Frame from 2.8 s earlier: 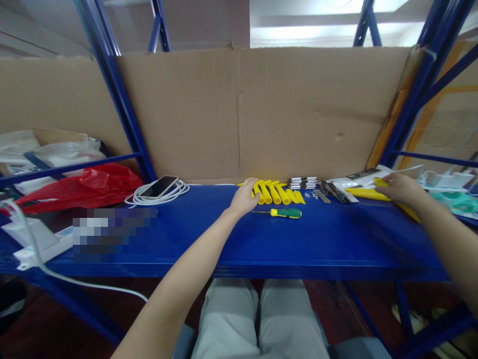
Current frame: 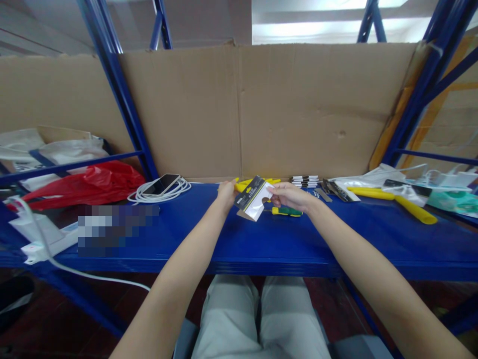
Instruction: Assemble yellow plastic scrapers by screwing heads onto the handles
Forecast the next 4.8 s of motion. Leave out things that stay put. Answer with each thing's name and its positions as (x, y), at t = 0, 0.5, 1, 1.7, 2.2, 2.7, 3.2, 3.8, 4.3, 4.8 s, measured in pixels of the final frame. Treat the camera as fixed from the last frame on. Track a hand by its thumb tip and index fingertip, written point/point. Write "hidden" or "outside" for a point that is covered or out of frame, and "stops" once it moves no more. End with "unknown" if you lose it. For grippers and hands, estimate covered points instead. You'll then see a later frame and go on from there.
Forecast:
yellow plastic scraper: (243, 185) (243, 194) (241, 197) (237, 201) (236, 203) (241, 199) (244, 204) (247, 210) (247, 210) (250, 212)
black and white packaging card: (254, 198) (292, 167) (305, 173) stops
green and yellow screwdriver: (284, 211) (284, 211) (284, 211) (284, 211) (283, 210) (290, 193) (290, 190) (288, 193) stops
right hand: (265, 188)/(267, 194) (302, 165)/(304, 163) (312, 170)/(319, 166) (280, 201)/(274, 203) (280, 213)/(280, 212) (287, 196)/(288, 195) (288, 193)/(288, 191) (284, 196)/(285, 194) stops

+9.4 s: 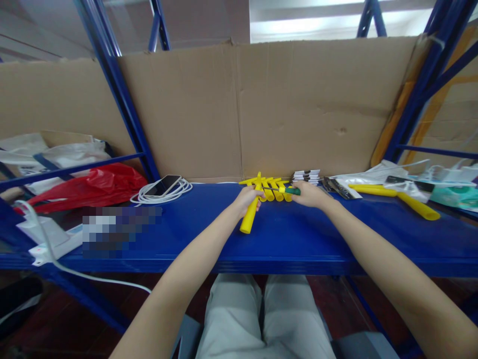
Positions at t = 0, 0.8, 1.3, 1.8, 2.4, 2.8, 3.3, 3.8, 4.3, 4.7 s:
green and yellow screwdriver: (291, 190) (290, 193) (290, 194) (290, 194) (289, 193) (290, 193) (289, 194) (287, 199) (281, 208) (281, 207)
left hand: (263, 196)/(263, 192) (262, 195)/(261, 192) (262, 195)/(262, 192) (262, 195)/(261, 192) (261, 195)/(261, 191) (262, 195)/(261, 191) (262, 194)/(262, 191) (261, 194)/(262, 190) (268, 197)/(268, 191) (273, 200)/(273, 195)
right hand: (293, 195)/(292, 193) (293, 197)/(291, 192) (292, 198)/(291, 193) (291, 198)/(290, 194) (290, 197)/(290, 196) (290, 198)/(289, 194) (287, 198)/(287, 194) (288, 204)/(288, 201) (279, 207)/(278, 202) (276, 195)/(275, 195)

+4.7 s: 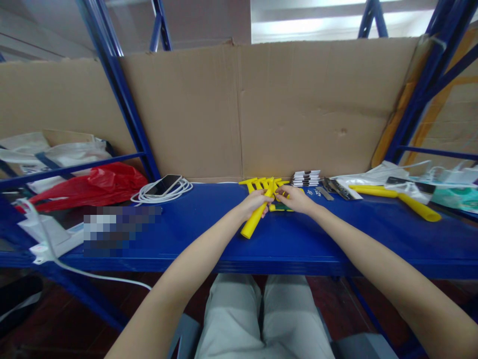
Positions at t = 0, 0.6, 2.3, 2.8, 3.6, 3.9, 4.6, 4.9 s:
yellow plastic scraper: (258, 212) (261, 214) (304, 197) (249, 193) (245, 204) (247, 206) stops
green and yellow screwdriver: (282, 207) (282, 207) (282, 207) (282, 207) (282, 207) (282, 208) (290, 195) (293, 188)
left hand: (273, 200)/(274, 195) (281, 198)/(278, 195) (312, 184)/(315, 185) (258, 182)/(256, 174) (253, 191)/(249, 177) (255, 196)/(253, 179) (256, 194)/(254, 179) (258, 197)/(257, 181)
right hand: (277, 195)/(275, 196) (279, 194)/(277, 197) (324, 189)/(322, 191) (317, 198)/(307, 198) (313, 193)/(307, 194) (282, 202)/(281, 204) (287, 199)/(286, 197) (290, 191)/(289, 189)

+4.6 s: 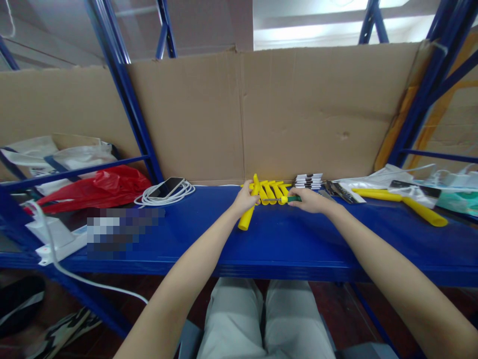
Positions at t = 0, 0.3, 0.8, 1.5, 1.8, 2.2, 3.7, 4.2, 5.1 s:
green and yellow screwdriver: (292, 198) (296, 191) stops
right hand: (290, 203)/(288, 200) (292, 194)/(291, 192) (291, 194)/(290, 191) (291, 193)/(289, 190) (292, 193)/(288, 186) (287, 191)/(287, 190) (288, 193)/(290, 187) (286, 193)/(290, 192) (292, 195)/(292, 188)

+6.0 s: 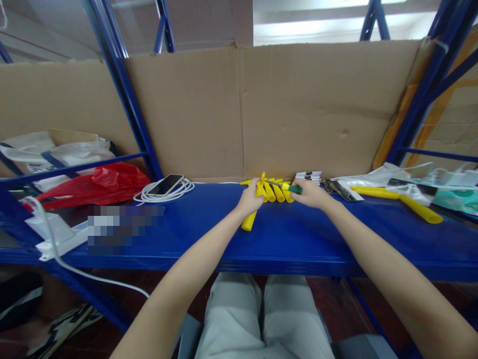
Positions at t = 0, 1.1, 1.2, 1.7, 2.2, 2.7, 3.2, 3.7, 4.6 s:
green and yellow screwdriver: (294, 188) (293, 189) (293, 189) (292, 189) (293, 189) (292, 190) (292, 191) (292, 192) (284, 209)
right hand: (293, 193)/(292, 190) (293, 194)/(291, 192) (292, 194)/(291, 191) (292, 195)/(291, 191) (293, 194)/(291, 190) (293, 195)/(291, 188) (292, 195)/(290, 189) (290, 196)/(290, 190) (280, 214)/(279, 210)

